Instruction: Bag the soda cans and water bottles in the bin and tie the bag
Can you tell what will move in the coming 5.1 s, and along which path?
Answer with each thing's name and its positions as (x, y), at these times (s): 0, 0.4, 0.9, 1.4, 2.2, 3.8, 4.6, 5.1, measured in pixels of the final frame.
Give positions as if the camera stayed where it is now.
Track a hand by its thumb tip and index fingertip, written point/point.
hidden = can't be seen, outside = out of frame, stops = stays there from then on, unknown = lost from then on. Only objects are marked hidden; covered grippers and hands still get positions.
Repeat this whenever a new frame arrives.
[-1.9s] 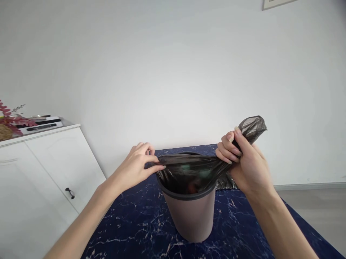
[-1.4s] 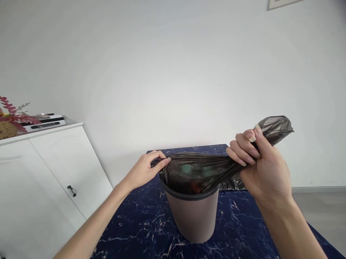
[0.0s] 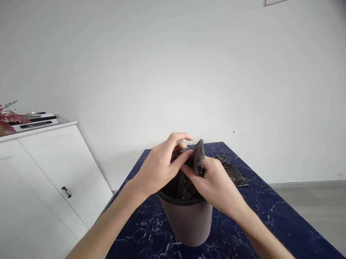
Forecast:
black trash bag filled with cans and bottles: (185, 186) (182, 197) (181, 187) (180, 186) (175, 188) (219, 208) (194, 195) (188, 212)
left hand: (190, 151)/(191, 139) (194, 188)/(197, 160) (170, 151)/(183, 158) (154, 141)/(152, 164) (174, 161)/(176, 166) (219, 195)/(225, 189) (202, 195)/(195, 189) (189, 190)/(194, 199)
right hand: (184, 164)/(197, 176) (185, 170)/(183, 178) (212, 137)/(204, 159) (217, 127)/(215, 149) (178, 153)/(179, 168) (180, 206)/(174, 206) (187, 166)/(205, 186) (193, 167)/(199, 187)

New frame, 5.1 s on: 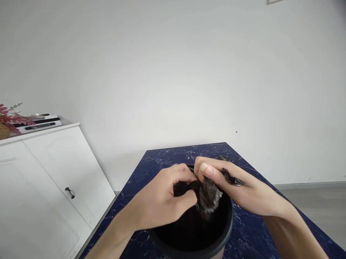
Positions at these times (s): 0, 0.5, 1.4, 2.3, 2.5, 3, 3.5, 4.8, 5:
black trash bag filled with cans and bottles: (195, 214) (190, 207) (191, 206) (190, 204) (189, 203) (194, 207) (194, 205) (190, 206) (190, 207)
left hand: (195, 192)/(201, 201) (189, 191)/(189, 181) (187, 168)/(192, 157) (164, 173)/(164, 176) (157, 176)/(157, 180) (183, 198)/(182, 171) (177, 189)/(177, 190) (158, 198)/(149, 206) (171, 198)/(167, 190)
right hand: (199, 168)/(205, 189) (193, 173)/(187, 180) (198, 170)/(187, 172) (217, 180)/(193, 170) (219, 175)/(200, 165) (213, 174)/(198, 170) (208, 169)/(203, 166) (207, 167)/(209, 162) (206, 171)/(207, 169)

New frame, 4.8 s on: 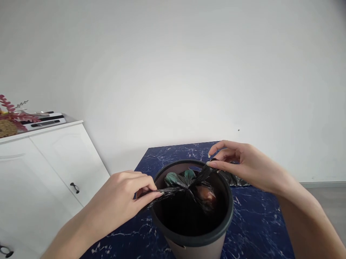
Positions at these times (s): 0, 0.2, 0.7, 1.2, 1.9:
black trash bag filled with cans and bottles: (190, 200) (191, 201) (198, 202) (196, 204) (166, 159)
left hand: (160, 192)/(151, 200) (172, 192)/(169, 185) (185, 199)/(185, 191) (177, 186)/(180, 196) (114, 125)/(122, 120)
right hand: (207, 163)/(210, 158) (206, 167)/(207, 165) (211, 161)/(211, 166) (202, 183)/(202, 185) (207, 250)/(196, 238)

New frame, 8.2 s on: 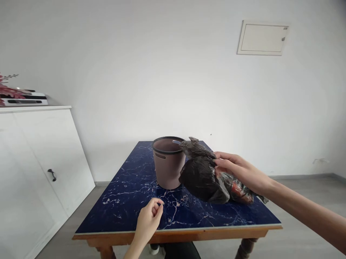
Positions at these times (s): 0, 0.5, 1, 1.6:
empty black trash bag: (201, 175) (186, 206) (197, 202) (172, 195)
left hand: (164, 203)/(164, 206) (164, 198)/(171, 196) (172, 185)/(167, 191) (153, 155)/(149, 159)
right hand: (212, 159)/(215, 168) (209, 172)/(210, 179) (212, 173)/(218, 180) (216, 181)/(216, 182)

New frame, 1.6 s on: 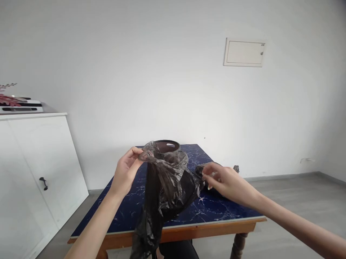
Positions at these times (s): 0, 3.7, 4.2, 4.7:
empty black trash bag: (165, 189) (173, 156) (168, 149) (170, 155)
left hand: (147, 154)/(145, 158) (147, 138)/(147, 142) (147, 141)/(148, 144) (143, 146)/(144, 150)
right hand: (203, 176)/(203, 177) (161, 154)/(156, 150) unknown

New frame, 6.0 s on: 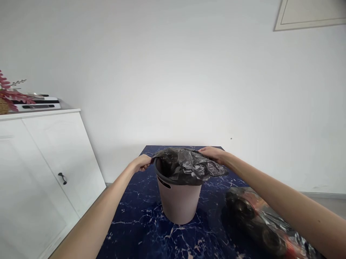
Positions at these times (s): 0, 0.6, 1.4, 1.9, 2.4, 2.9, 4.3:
empty black trash bag: (187, 165) (183, 167) (179, 176) (178, 172) (218, 155) (240, 154) (240, 154)
mauve waste bin with dark rim: (180, 196) (180, 196) (180, 196) (180, 203) (213, 177) (233, 173) (233, 173)
left hand: (158, 160)/(156, 159) (164, 160)/(163, 154) (142, 196)/(142, 193) (148, 209)/(149, 210) (151, 213)/(152, 215) (153, 214)/(153, 216) (166, 188)/(164, 179)
right hand: (190, 156)/(196, 160) (204, 179)/(197, 167) (206, 172)/(211, 183) (199, 161)/(204, 167) (235, 150)/(240, 159) (263, 148)/(264, 159) (188, 191)/(186, 197)

